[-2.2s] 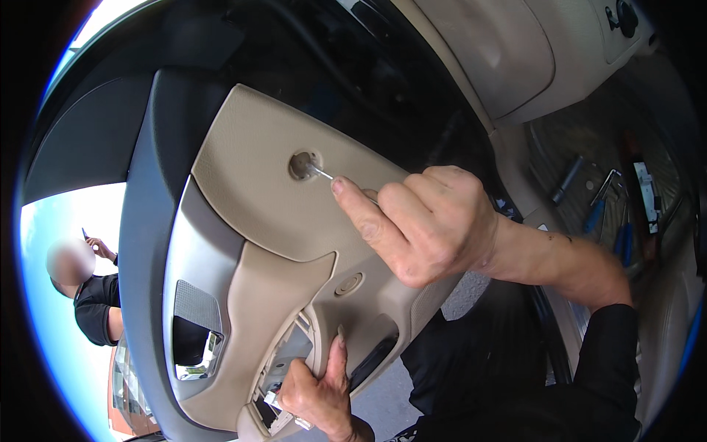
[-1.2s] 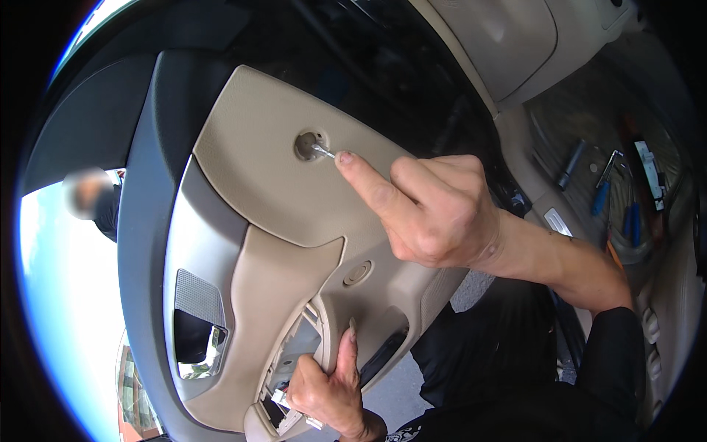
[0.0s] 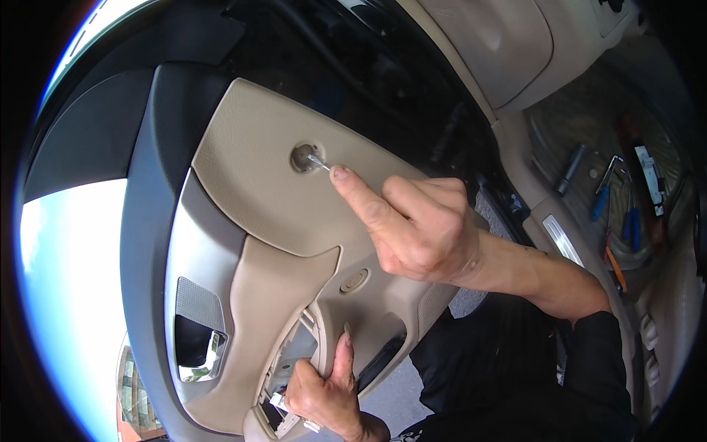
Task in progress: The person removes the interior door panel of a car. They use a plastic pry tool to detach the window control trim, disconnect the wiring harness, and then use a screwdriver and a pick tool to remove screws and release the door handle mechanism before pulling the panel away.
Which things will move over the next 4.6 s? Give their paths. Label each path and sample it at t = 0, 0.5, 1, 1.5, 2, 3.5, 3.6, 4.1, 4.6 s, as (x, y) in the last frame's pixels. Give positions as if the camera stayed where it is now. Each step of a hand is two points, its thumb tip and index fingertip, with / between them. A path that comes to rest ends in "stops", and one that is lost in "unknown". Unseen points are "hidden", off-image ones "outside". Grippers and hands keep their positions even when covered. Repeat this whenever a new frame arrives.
right hand: (387, 197)/(342, 168) (389, 195)/(342, 174) (383, 198)/(340, 167) (377, 216)/(343, 170) (390, 175)/(350, 152) (400, 156)/(348, 142) (412, 171)/(359, 152) (383, 205)/(345, 173) (366, 201)/(340, 173)

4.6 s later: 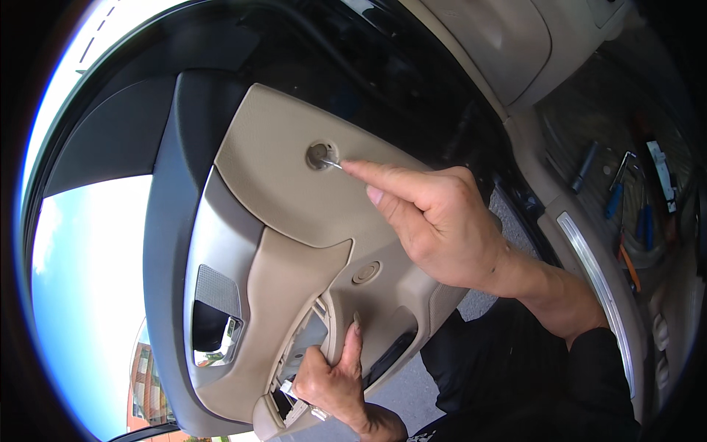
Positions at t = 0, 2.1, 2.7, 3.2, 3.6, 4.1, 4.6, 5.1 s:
thin metal pick tool: (334, 165) (326, 158) (330, 151) (334, 152) (334, 150) (336, 147) stops
right hand: (377, 192)/(353, 167) (372, 173)/(349, 141) (361, 197)/(346, 160) (367, 219)/(347, 161) (379, 197)/(349, 154) (399, 162)/(347, 146) (394, 133)/(346, 139) (390, 129)/(348, 137)

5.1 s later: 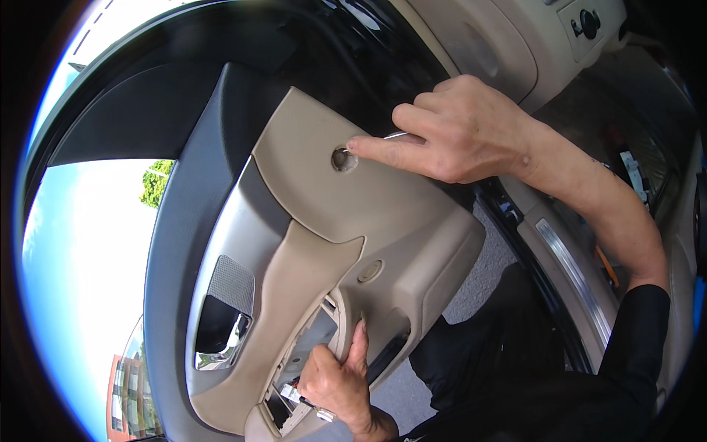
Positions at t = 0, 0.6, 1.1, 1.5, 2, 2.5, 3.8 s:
thin metal pick tool: (348, 149) (367, 149) (365, 156) (366, 154) (371, 163) (365, 166) (361, 169)
right hand: (400, 140)/(363, 144) (392, 147)/(403, 140) (405, 160)/(408, 158) (392, 155)/(401, 164) (403, 172)/(411, 172) (392, 176)/(400, 175) (391, 189)/(396, 189)

